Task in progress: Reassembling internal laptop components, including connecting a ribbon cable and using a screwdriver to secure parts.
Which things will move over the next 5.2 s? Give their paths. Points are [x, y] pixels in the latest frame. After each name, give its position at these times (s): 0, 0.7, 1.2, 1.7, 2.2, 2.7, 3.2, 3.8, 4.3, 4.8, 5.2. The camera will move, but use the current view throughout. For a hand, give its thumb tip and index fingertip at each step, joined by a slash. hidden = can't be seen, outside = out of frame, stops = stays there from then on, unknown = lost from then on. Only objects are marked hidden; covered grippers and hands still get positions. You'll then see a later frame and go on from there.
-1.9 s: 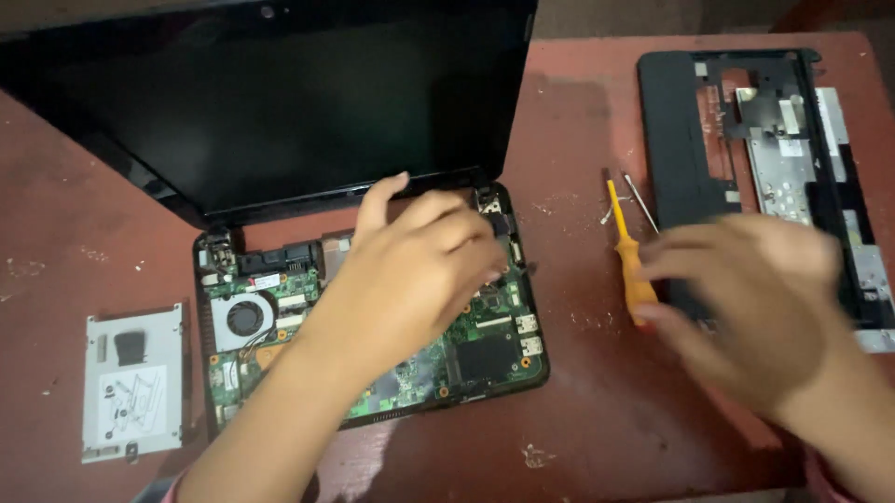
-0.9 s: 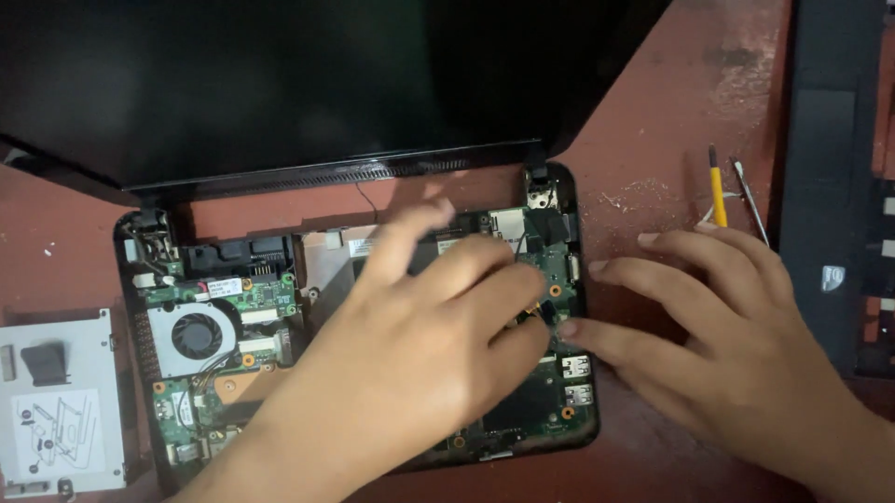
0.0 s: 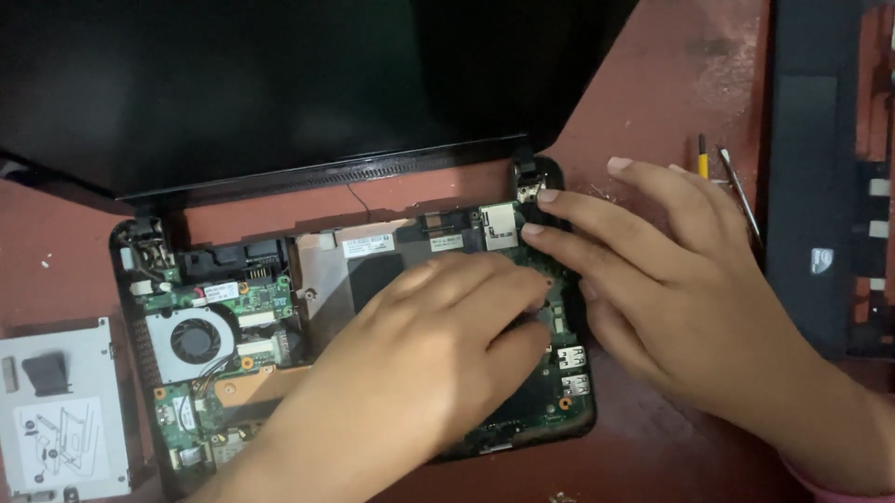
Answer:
small black connector with cable: [533, 224] [539, 225] [546, 218] [546, 216] [549, 217] [554, 219] [557, 219] stops
left hand: [530, 333]/[513, 338] [520, 311]/[523, 335] [544, 292]/[524, 339] [534, 293]/[539, 319] [534, 298]/[536, 312] [541, 289]/[550, 309] [538, 301]/[551, 320] [540, 300]/[545, 320] [545, 301]/[552, 322] stops
right hand: [596, 275]/[534, 232] [595, 277]/[543, 232] [628, 286]/[603, 289] [602, 311]/[600, 289] [596, 317]/[600, 289] [589, 337]/[588, 292] [593, 334]/[594, 302] [593, 341]/[602, 303] stops

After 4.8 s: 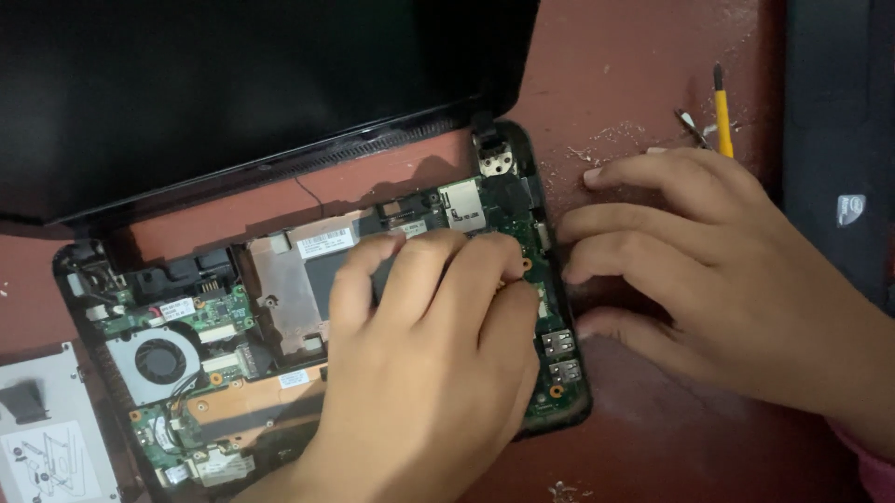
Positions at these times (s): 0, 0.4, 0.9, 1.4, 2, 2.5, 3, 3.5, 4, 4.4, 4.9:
left hand: [495, 292]/[513, 311] [494, 290]/[510, 315] [501, 294]/[513, 307] [460, 266]/[489, 232] [463, 275]/[484, 258] [452, 261]/[478, 272] [469, 265]/[482, 245] [497, 276]/[479, 236] [498, 285]/[481, 236] [487, 277]/[480, 248] [498, 261]/[488, 241]
right hand: [576, 323]/[578, 279] [572, 320]/[580, 284] [570, 320]/[576, 281] [582, 249]/[524, 225] [556, 224]/[494, 198] [566, 230]/[503, 212] [568, 225]/[504, 195] [591, 187]/[539, 161] [603, 185]/[534, 177] [586, 202]/[525, 179] [575, 215]/[522, 190]

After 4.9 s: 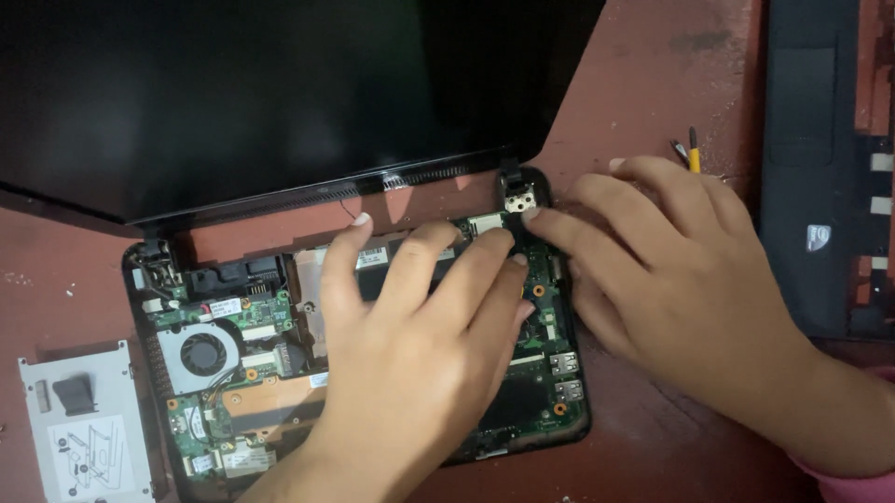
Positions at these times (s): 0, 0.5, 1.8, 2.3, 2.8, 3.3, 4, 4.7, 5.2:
small black connector with cable: [523, 229] [523, 230] [545, 220] [549, 225] [539, 224] [529, 219] [537, 212] [537, 224] [537, 228]
left hand: [520, 281]/[513, 263] [519, 296]/[515, 269] [538, 281]/[518, 277] [528, 285]/[516, 283] [516, 284]/[504, 282] [476, 308]/[486, 278] [503, 283]/[510, 234] [519, 290]/[511, 285] [486, 297]/[507, 284]
right hand: [585, 248]/[541, 223] [585, 227]/[530, 238] [534, 227]/[530, 219] [535, 229]/[533, 233] [529, 225]/[532, 225] [525, 231]/[518, 211] [533, 231]/[523, 221] [527, 222]/[527, 217] [523, 230]/[526, 217]

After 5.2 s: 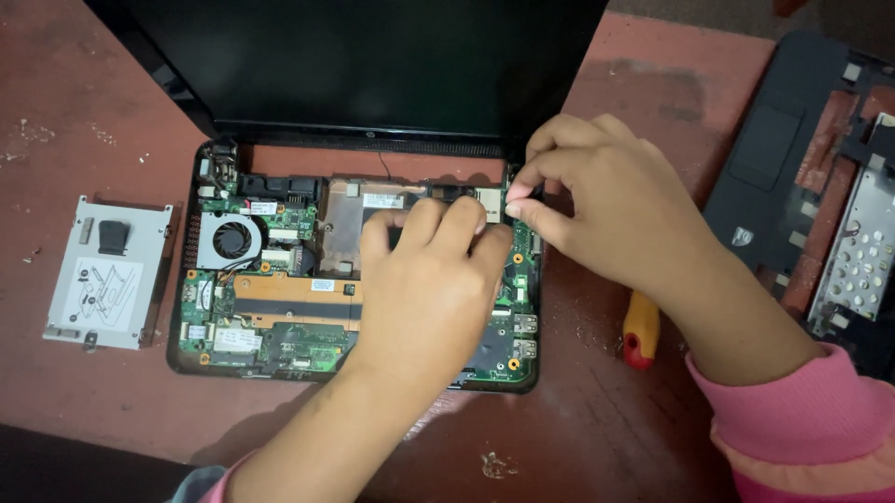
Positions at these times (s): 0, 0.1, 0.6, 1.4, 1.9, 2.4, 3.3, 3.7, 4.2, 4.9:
screwdriver with clear blue handle: hidden hidden hidden hidden hidden hidden hidden [642, 253] [642, 253] [653, 168]
left hand: [475, 241]/[494, 231] [474, 239]/[496, 226] [500, 247]/[502, 230] [495, 246]/[499, 238] [503, 249]/[509, 234] [497, 249]/[511, 235] [503, 255]/[514, 201] [510, 260]/[522, 197] [542, 248]/[516, 213] [494, 280]/[499, 217]
right hand: [515, 204]/[519, 201] [517, 204]/[520, 204] [525, 203]/[527, 208] [522, 201]/[527, 201] [517, 199]/[522, 202] [517, 198]/[524, 205] [563, 178]/[540, 181] [632, 170]/[606, 159] [622, 183]/[616, 180] [713, 92]/[703, 105]

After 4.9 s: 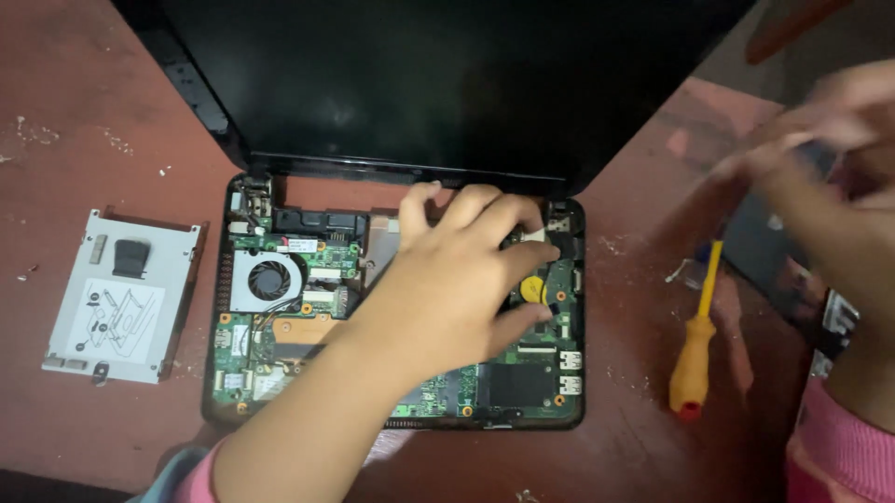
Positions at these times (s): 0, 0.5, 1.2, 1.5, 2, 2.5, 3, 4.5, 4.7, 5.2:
screwdriver with clear blue handle: [691, 214] [706, 146] [738, 151] [730, 166] [716, 177] [699, 188] [713, 176] [686, 163] [699, 167] [751, 154]
left hand: [541, 317]/[546, 254] [554, 304]/[556, 233] [556, 301]/[568, 226] [565, 301]/[569, 229] [563, 301]/[568, 226] [564, 300]/[568, 227] [573, 301]/[565, 230] [574, 300]/[564, 226] [573, 297]/[565, 231] [554, 277]/[562, 215]
right hand: [755, 142]/[743, 153] [685, 136]/[688, 135] [646, 181]/[636, 188] [635, 187]/[629, 190] [631, 191]/[628, 189] [610, 204]/[608, 198] [618, 193]/[619, 190] [622, 180]/[624, 204] [627, 182]/[627, 201] [701, 152]/[664, 193]

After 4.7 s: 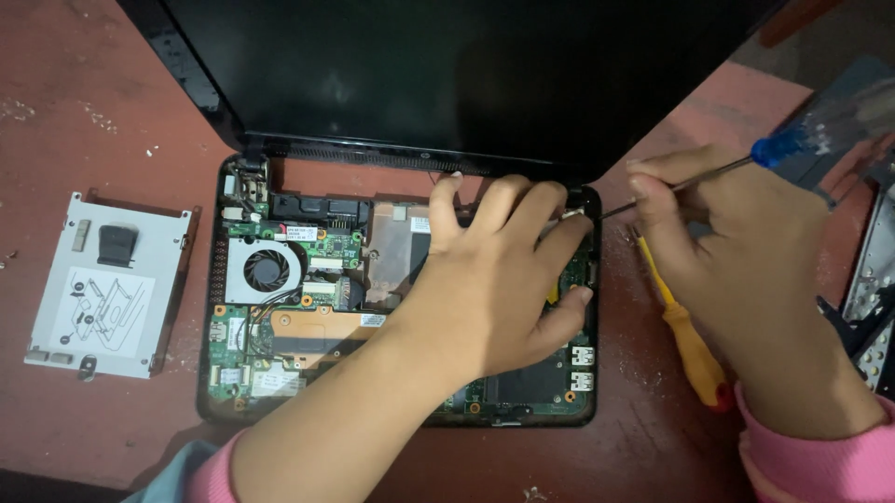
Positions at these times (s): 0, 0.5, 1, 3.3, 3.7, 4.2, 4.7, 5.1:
black laptop palm rest cover: [839, 161] [839, 161] [839, 161] hidden [604, 316] [374, 362] [390, 320] [387, 314]
screwdriver with clear blue handle: [755, 156] [824, 149] [680, 133] [642, 180] stops
left hand: [585, 292]/[578, 222] [565, 271]/[576, 205] [562, 283]/[559, 258] [137, 459]/[144, 273] outside/[23, 247] [166, 328]/[193, 228] [222, 278]/[222, 214] [228, 282]/[223, 215]
right hand: [645, 170]/[644, 190] [729, 139]/[685, 183] [658, 187]/[689, 144] unknown

